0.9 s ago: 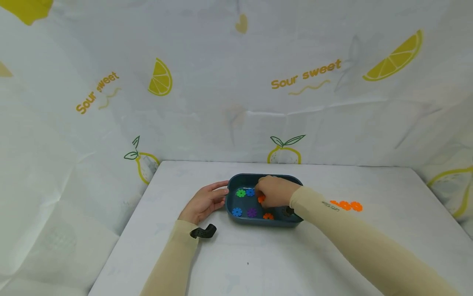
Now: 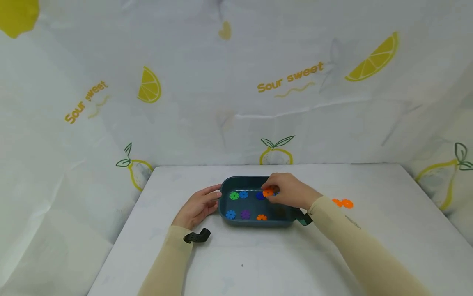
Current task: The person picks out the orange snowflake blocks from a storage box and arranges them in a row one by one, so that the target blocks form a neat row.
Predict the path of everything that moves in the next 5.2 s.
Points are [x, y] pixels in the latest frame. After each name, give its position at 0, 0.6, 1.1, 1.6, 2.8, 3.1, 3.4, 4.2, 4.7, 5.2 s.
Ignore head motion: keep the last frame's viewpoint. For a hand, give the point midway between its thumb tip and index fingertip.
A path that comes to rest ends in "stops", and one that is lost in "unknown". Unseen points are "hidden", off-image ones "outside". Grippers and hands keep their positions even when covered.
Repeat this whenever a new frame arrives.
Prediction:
orange snowflake block: [268, 192] [284, 191] [309, 188] [344, 192] [359, 201] [360, 200] [359, 201] [360, 201] [358, 202] [357, 204]
right hand: [271, 196] [286, 193] [313, 190] [347, 194] [363, 203] [364, 204] [364, 204] [363, 202] [310, 183] [265, 208]

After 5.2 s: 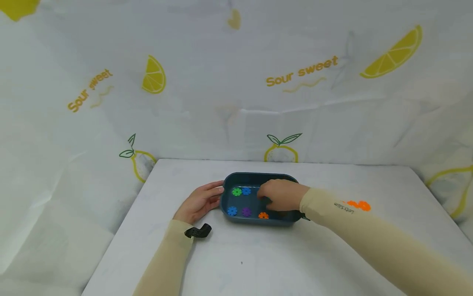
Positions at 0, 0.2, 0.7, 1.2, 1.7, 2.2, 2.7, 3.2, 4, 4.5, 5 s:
orange snowflake block: [264, 215] [264, 215] [262, 216] [261, 213] [258, 198] [266, 191] [278, 184] [307, 182] [365, 198] [376, 202] [379, 203]
right hand: [269, 206] [267, 214] [264, 214] [265, 211] [263, 202] [270, 194] [283, 188] [314, 185] [371, 199] [383, 205] [386, 206]

